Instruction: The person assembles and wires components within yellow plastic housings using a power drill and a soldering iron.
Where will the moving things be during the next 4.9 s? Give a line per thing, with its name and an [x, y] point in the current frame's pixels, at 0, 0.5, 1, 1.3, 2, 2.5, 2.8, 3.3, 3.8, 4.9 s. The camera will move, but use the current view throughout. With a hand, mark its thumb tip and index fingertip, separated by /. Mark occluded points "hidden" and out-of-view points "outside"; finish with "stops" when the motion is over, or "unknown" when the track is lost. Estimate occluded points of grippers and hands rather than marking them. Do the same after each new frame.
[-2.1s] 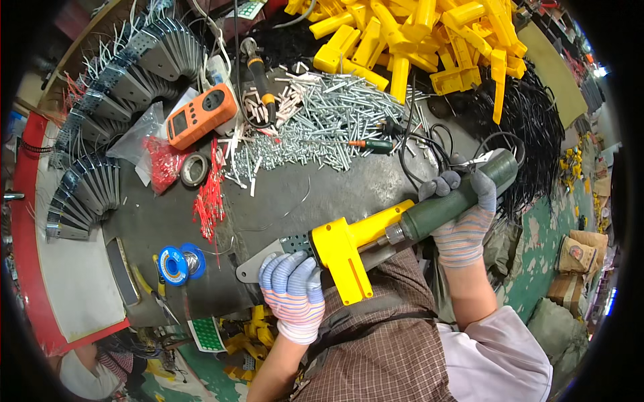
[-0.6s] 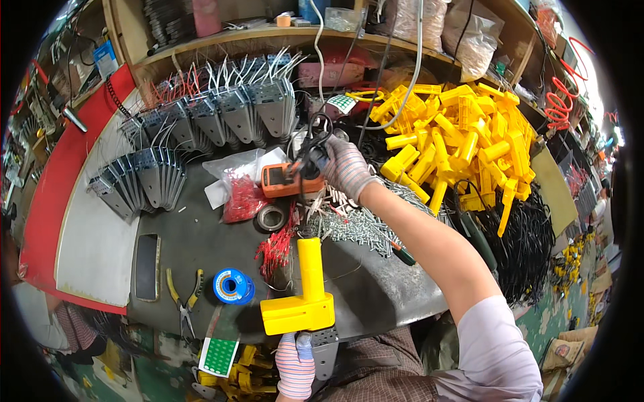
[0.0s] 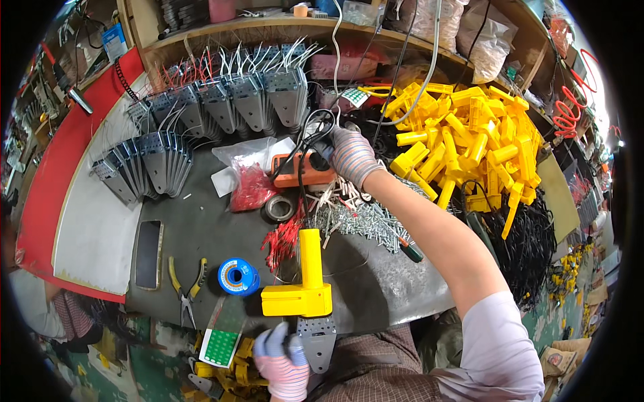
yellow heating tool with metal plate and cord: [310, 296] [310, 296] [310, 296] [310, 296] [310, 296] [310, 296] [310, 296] [306, 306] [305, 302] [226, 378]
left hand: [292, 339]/[278, 330] [201, 365]/[209, 352] [229, 384]/[228, 376] [230, 378]/[228, 374] [231, 373]/[225, 371] [234, 375]/[226, 372] [236, 377]/[227, 373] [270, 350]/[237, 331] [295, 327]/[269, 298] unknown
right hand: [316, 144]/[324, 136] [332, 140]/[336, 131] [285, 312]/[272, 299] [238, 378]/[227, 367] [239, 376]/[228, 365] [242, 373]/[234, 365] [238, 375]/[231, 365] [304, 288]/[297, 275] [332, 305]/[308, 303] [385, 157]/[383, 141]

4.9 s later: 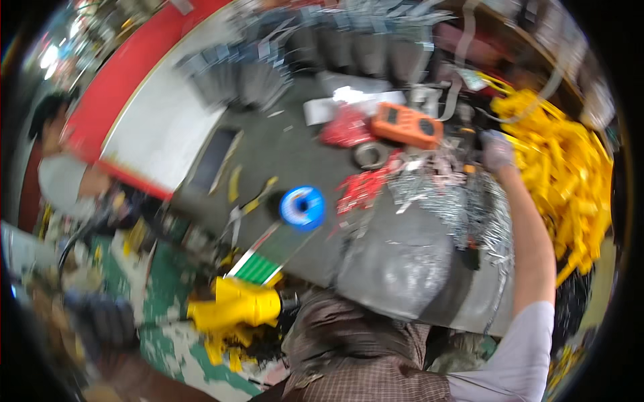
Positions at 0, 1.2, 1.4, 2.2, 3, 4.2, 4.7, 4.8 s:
grey metal heating plate with white wires: hidden hidden hidden [401, 285] [402, 290] [413, 298] stops
black plastic spacer: hidden [438, 280] [436, 278] [448, 288] [421, 291] [393, 290] stops
yellow plastic housing half: hidden [571, 259] [571, 259] [571, 259] [571, 259] [571, 259] [576, 262] [585, 267]
left hand: [72, 306]/[76, 295] [206, 265]/[208, 271] [241, 137]/[227, 126] [373, 313]/[372, 290] [412, 298]/[419, 287] [395, 309]/[410, 272] stops
right hand: [477, 153]/[480, 136] [449, 282]/[452, 276] [444, 285]/[449, 278] [456, 293]/[457, 289] [432, 311]/[439, 305] [489, 290]/[492, 288] [562, 284]/[576, 276] [568, 285]/[581, 280]

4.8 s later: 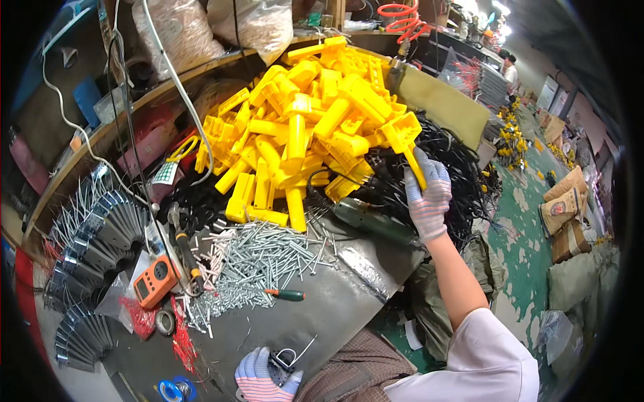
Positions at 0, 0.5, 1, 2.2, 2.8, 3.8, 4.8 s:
yellow plastic housing half: hidden [378, 105] [286, 255] [255, 353] [270, 352] [267, 345] [301, 337]
yellow plastic housing half: [404, 141] [386, 168] stops
long silver screw: hidden hidden hidden hidden [289, 326] [275, 342] hidden
left hand: [299, 373]/[265, 349] [299, 373]/[267, 351] [310, 371]/[250, 351] [266, 371]/[242, 359] [272, 371]/[250, 358] [275, 366]/[248, 361] [307, 375]/[267, 353]
right hand: [409, 173]/[416, 150] [385, 114]/[390, 98] [293, 252]/[304, 188] [300, 242]/[301, 235] [296, 332]/[294, 322] [280, 346]/[277, 337] [321, 353]/[313, 335]

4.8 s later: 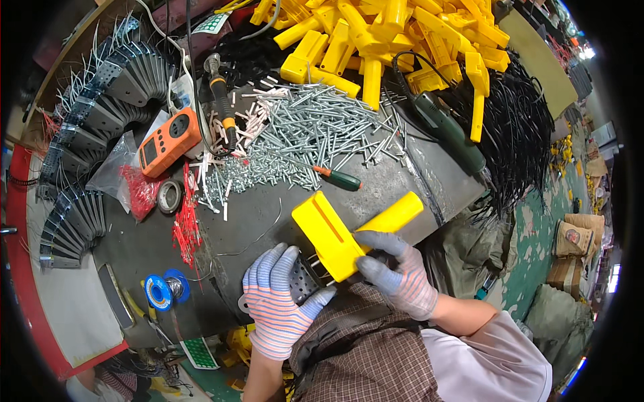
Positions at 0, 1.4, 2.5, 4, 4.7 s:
green electric drill: [450, 136] [450, 136] [460, 198] [440, 203] [442, 204]
grey metal heating plate with white wires: [297, 283] [295, 285] [295, 286] [296, 283] [278, 284]
yellow plastic housing half: [342, 239] [323, 244] [325, 243] [330, 244] [330, 245]
left hand: [331, 291]/[293, 253] [324, 283]/[292, 255] [327, 282]/[295, 255] [329, 287]/[294, 252] [224, 207]/[217, 205]
right hand: [362, 266]/[356, 240] [421, 205]/[417, 183] [494, 168]/[464, 139] [481, 177]/[451, 150] [486, 177]/[452, 146]

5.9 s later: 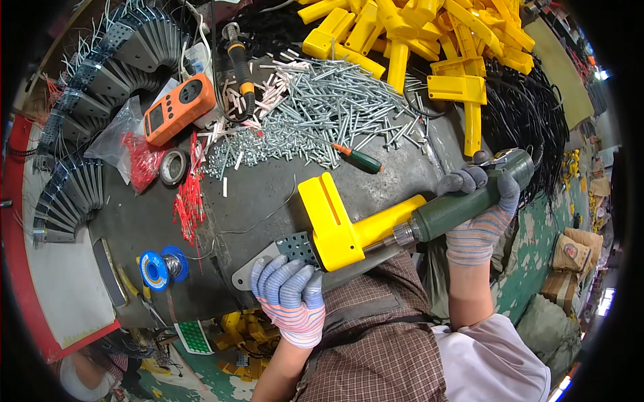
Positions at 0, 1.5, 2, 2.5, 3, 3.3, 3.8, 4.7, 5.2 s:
green electric drill: [465, 201] [445, 178] [447, 174] [448, 172] [447, 173] [447, 171] [448, 171] [451, 174] [452, 176]
grey metal heating plate with white wires: [280, 256] [293, 264] [279, 267] [279, 267] [279, 267] [279, 267] [279, 267] [288, 259] [286, 259]
left hand: [318, 273]/[310, 274] [311, 250]/[288, 189] [250, 179]/[243, 168] [251, 175]/[244, 169] [253, 176]/[246, 165] [253, 168]/[245, 162] [255, 181]/[249, 167] [293, 259]/[284, 256] [301, 257]/[292, 256]
right hand: [508, 178]/[485, 151] [479, 140]/[456, 127] [486, 141]/[457, 119] [484, 141]/[458, 122] [484, 139]/[457, 119] [484, 138]/[458, 120] [485, 137]/[459, 121] [491, 143]/[462, 121] [492, 148]/[472, 132]

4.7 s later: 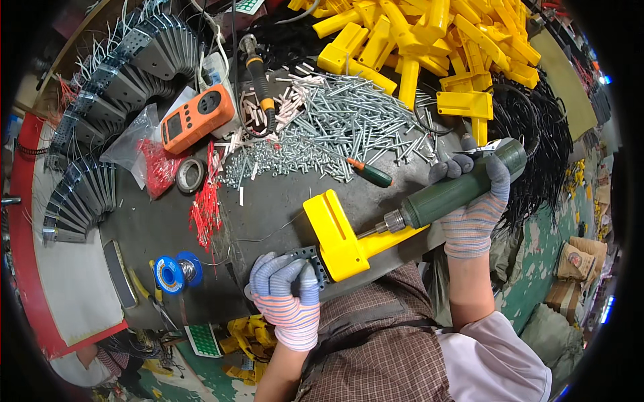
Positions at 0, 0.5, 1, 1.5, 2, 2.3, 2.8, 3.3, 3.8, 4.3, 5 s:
green electric drill: [456, 189] [456, 191] [455, 189] [481, 167] [437, 127] [449, 145] stops
grey metal heating plate with white wires: [300, 267] [298, 268] [298, 269] [302, 267] [280, 288] [295, 279] [274, 273] [290, 272] stops
yellow plastic housing half: [345, 241] [344, 242] [345, 242] [343, 239] [319, 233] [339, 257] [341, 250] [347, 247] [343, 240] [360, 208] [336, 246]
left hand: [305, 268]/[296, 265] [313, 266]/[304, 265] [311, 264]/[305, 258] [312, 278]/[296, 258] [262, 271]/[258, 255] [283, 258]/[274, 250] [350, 286]/[350, 275] [357, 311]/[371, 297] [321, 277]/[284, 238] [314, 279]/[278, 243] [319, 281]/[283, 246]
right hand: [494, 160]/[468, 138] [495, 165]/[476, 149] [491, 160]/[473, 149] [512, 135]/[486, 121] [442, 141]/[449, 113] [378, 237]/[373, 218] [346, 225]/[347, 217] [514, 147]/[516, 144] [510, 144]/[512, 140] [530, 130]/[533, 126] [530, 123]/[533, 122]

